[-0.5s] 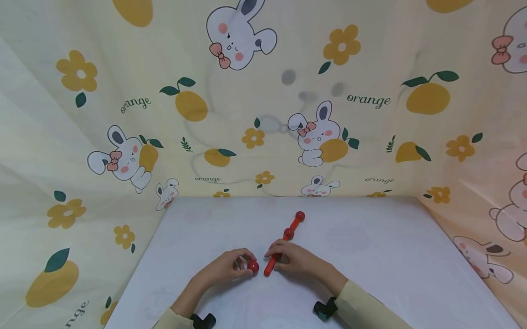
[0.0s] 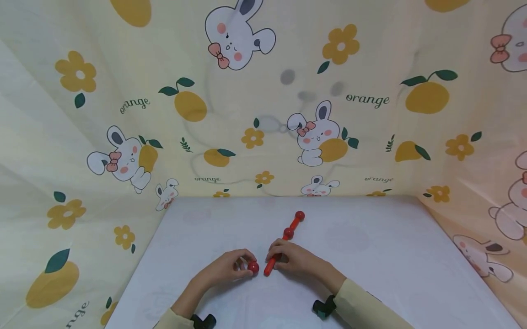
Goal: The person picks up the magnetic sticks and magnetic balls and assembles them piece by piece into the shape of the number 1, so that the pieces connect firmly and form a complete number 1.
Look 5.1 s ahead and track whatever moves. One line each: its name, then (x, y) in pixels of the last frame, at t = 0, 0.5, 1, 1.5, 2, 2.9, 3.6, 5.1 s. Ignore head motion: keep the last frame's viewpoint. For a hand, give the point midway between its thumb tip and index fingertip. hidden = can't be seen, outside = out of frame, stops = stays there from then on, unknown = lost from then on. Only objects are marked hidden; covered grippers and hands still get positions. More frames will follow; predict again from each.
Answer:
red magnetic ball: (254, 267) (256, 270) (258, 272) (260, 274) (261, 274) (264, 277) (269, 281) (287, 287)
left hand: (259, 268) (262, 270) (263, 272) (266, 275) (267, 275) (270, 277) (275, 280) (289, 285)
right hand: (275, 265) (275, 263) (276, 262) (275, 262) (276, 259) (287, 251) (290, 255) (291, 255)

